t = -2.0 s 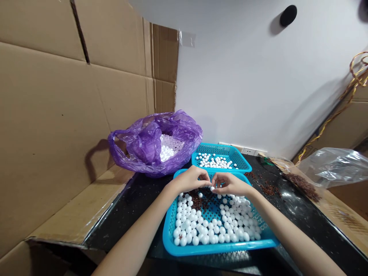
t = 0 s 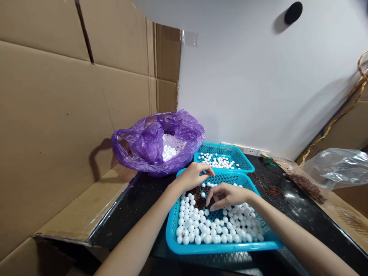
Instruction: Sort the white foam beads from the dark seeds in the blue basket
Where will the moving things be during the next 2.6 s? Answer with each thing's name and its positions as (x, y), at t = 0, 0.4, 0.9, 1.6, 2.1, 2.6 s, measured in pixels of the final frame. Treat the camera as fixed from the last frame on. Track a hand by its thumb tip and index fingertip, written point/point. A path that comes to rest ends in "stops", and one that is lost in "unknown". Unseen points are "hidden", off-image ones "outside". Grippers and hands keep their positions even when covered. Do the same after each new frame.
white foam bead: (206, 212) (207, 214) (210, 191) hidden hidden hidden
left hand: (208, 174)/(214, 178) (208, 174)/(214, 177) (204, 167)/(212, 169) stops
right hand: (212, 212)/(208, 208) (209, 218)/(207, 212) (207, 192)/(205, 196) (199, 208)/(194, 206) (197, 189)/(197, 193) (193, 219)/(191, 220)

